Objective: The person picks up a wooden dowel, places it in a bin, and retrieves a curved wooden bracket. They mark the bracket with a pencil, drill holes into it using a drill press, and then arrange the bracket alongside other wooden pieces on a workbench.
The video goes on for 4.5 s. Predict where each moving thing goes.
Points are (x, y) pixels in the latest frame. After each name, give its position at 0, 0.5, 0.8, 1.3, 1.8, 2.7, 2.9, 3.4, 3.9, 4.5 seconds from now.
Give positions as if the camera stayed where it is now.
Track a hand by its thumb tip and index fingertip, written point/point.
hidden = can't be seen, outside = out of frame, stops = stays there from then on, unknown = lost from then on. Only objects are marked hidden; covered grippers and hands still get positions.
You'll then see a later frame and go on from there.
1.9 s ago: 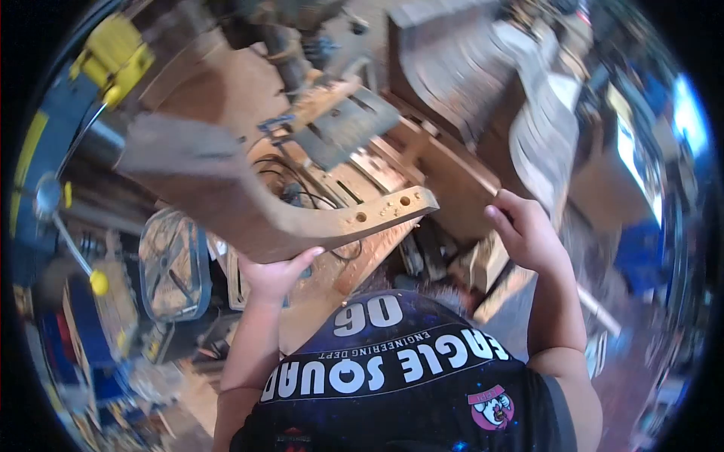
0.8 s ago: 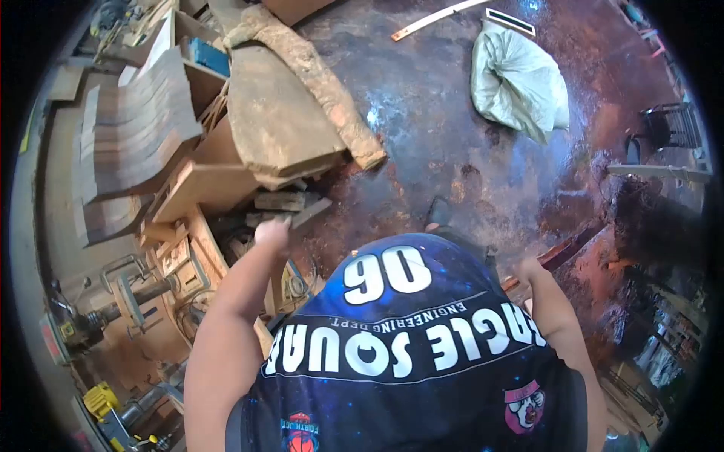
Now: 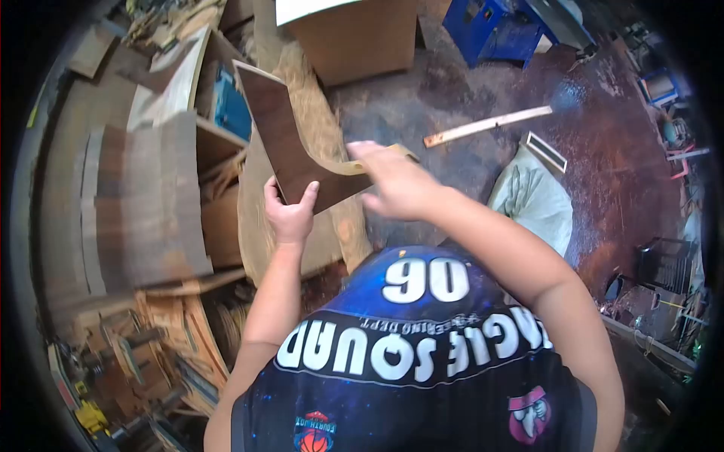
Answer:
curved dark wooden bracket with drilled holes: (303, 172) (267, 91) (232, 90) (195, 63) (148, 96) (143, 130) (146, 130) (145, 129) stops
curved dark wooden bracket with drilled holes: (158, 79) (158, 79) (158, 79) (158, 79) (158, 79) (158, 79) (158, 79) (158, 79) (156, 81) (137, 100)
left hand: (314, 183)/(285, 172) (287, 85)/(253, 83) (248, 90)/(218, 90) (211, 52)/(188, 68) (181, 76)/(166, 88) (189, 106)/(171, 116) (189, 107)/(171, 117) (190, 107)/(171, 117) (187, 71)/(174, 80) (183, 82)/(168, 92)
right hand: (368, 193)/(357, 147) (354, 56)/(337, 25) (347, 39)/(328, 31) (247, 32)/(240, 31) (190, 65)/(188, 63) (164, 116)/(165, 121) (166, 117)/(167, 122) (171, 112)/(172, 116) (182, 52)/(170, 51) (165, 68)/(153, 68)

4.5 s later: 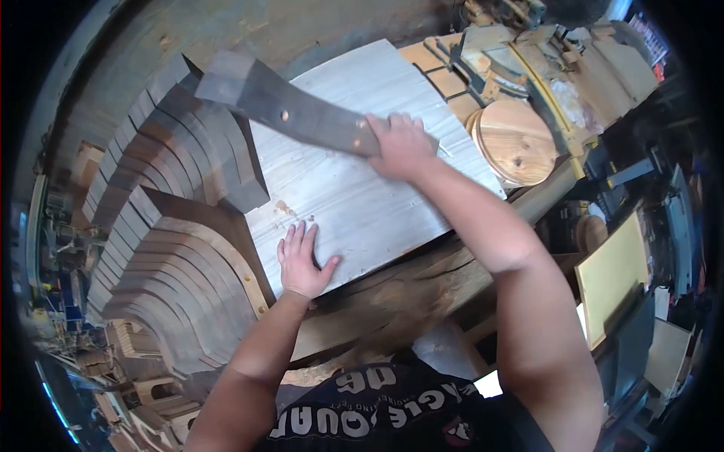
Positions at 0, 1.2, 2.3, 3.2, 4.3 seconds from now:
curved dark wooden bracket with drilled holes: (221, 237) (221, 237) (221, 237) (226, 231) (231, 219)
curved dark wooden bracket with drilled holes: (300, 116) (377, 31) (364, 47) stops
pale wooden pencil: (443, 149) (443, 149) (380, 158) (114, 214) (134, 182)
left hand: (334, 258)/(312, 227) (334, 259)/(312, 229) (335, 257)/(312, 229) (335, 445)/(335, 441) (283, 336)/(243, 318)
right hand: (375, 158)/(372, 117) (395, 86)/(419, 62) (401, 165)/(405, 163) (128, 239)/(138, 186) (145, 211)/(168, 159)

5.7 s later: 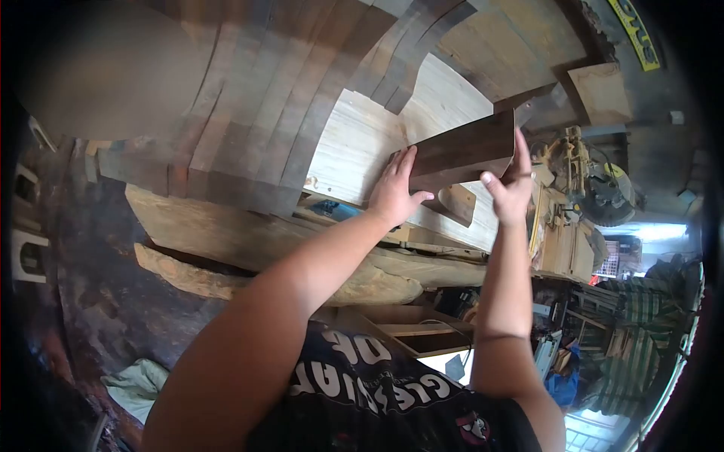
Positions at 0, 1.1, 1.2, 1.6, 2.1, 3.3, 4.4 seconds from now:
curved dark wooden bracket with drilled holes: (447, 149) (433, 158) (433, 158) (433, 158) (433, 158) (433, 158) (445, 136)
curved dark wooden bracket without holes: (447, 172) (454, 231) (507, 269) (515, 310) (486, 301) (362, 271) (439, 168)
pale wooden pencil: (525, 175) (524, 283) (541, 305) (570, 349) (555, 323) (417, 288) (453, 206)
left hand: (431, 195)/(411, 146) (495, 300)/(518, 246) (489, 313)/(517, 268) (380, 304)/(385, 250) (433, 333)/(451, 300) (386, 279)/(363, 244) (434, 195)/(417, 136)
right hand: (481, 173)/(514, 128) (487, 249)/(494, 224) (517, 290)/(520, 249) (567, 347)/(563, 302) (563, 309)/(565, 293) (415, 294)/(434, 271) (445, 217)/(464, 201)

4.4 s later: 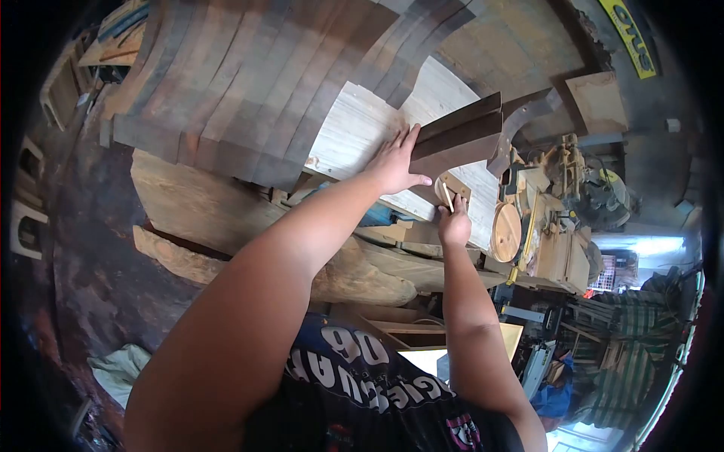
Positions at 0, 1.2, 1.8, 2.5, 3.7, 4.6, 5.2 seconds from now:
curved dark wooden bracket with drilled holes: (441, 128) (441, 135) (440, 133) (438, 167) (424, 145) stops
curved dark wooden bracket without holes: (436, 160) (430, 167) (428, 165) (413, 163) (402, 150) stops
pale wooden pencil: (448, 198) (472, 200) (470, 198) (466, 198) (465, 199) (468, 192) (468, 190)
right hand: (440, 208)/(459, 194) (465, 199)/(464, 205) (465, 198)/(464, 204) (463, 197)/(466, 205) (464, 199)/(462, 207) (456, 183)/(457, 185) (446, 187)/(451, 193)

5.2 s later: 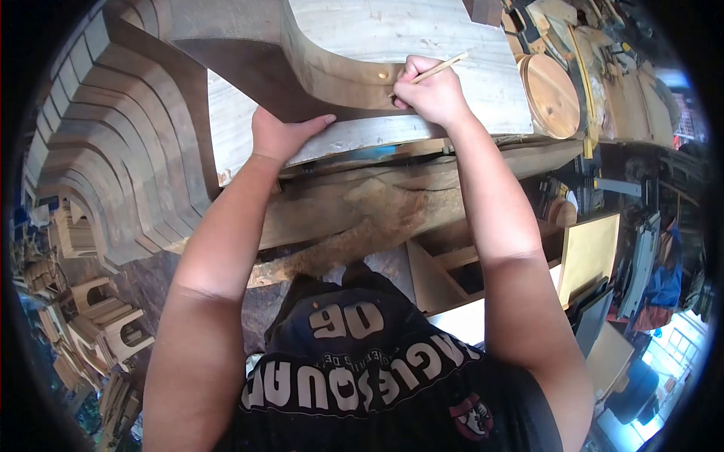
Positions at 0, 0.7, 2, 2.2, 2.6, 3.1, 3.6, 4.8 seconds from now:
curved dark wooden bracket without holes: (303, 88) (299, 86) (302, 87) (303, 88) (303, 88) (302, 88) (303, 87) (288, 96)
pale wooden pencil: (432, 71) (430, 71) (478, 85) (477, 84) (476, 84) (476, 83) (477, 81) (420, 23)
right hand: (395, 87)/(408, 91) (395, 86)/(411, 89) (446, 82)/(456, 86) (444, 84)/(455, 88) (442, 84)/(453, 89) (442, 85)/(453, 91) (442, 84)/(453, 90) (442, 41)/(440, 35)

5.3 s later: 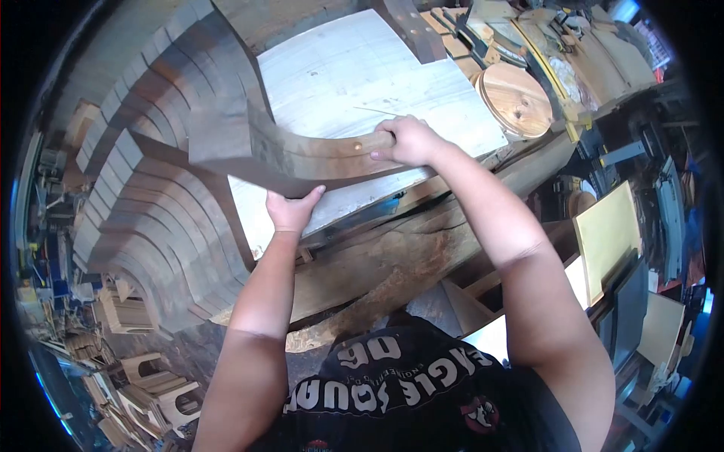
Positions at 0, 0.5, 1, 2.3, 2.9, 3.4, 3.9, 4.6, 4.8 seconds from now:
curved dark wooden bracket with drilled holes: (294, 142) (274, 117) (318, 59) (375, 2) (382, 5) stops
curved dark wooden bracket without holes: (288, 169) (277, 154) (273, 153) (266, 151) (272, 153) (263, 147) (265, 230) (259, 450) (250, 449)
pale wooden pencil: (376, 111) (376, 111) (376, 111) (376, 111) (382, 109) (388, 110) (385, 120) (303, 225) (303, 225)
left hand: (319, 187)/(288, 171) (310, 178)/(272, 162) (310, 180)/(268, 162) (308, 183)/(274, 163) (306, 180)/(273, 161) (292, 177)/(258, 163) (269, 238)/(227, 230) (257, 450)/outside (248, 445)/(232, 447)
right hand: (375, 156)/(381, 137) (337, 199)/(359, 177) (367, 123)/(380, 97) (388, 35)/(407, 26) (398, 120)/(403, 110) (397, 119)/(400, 116) (398, 123)/(404, 113) (334, 386)/(333, 379) (291, 414)/(285, 399)

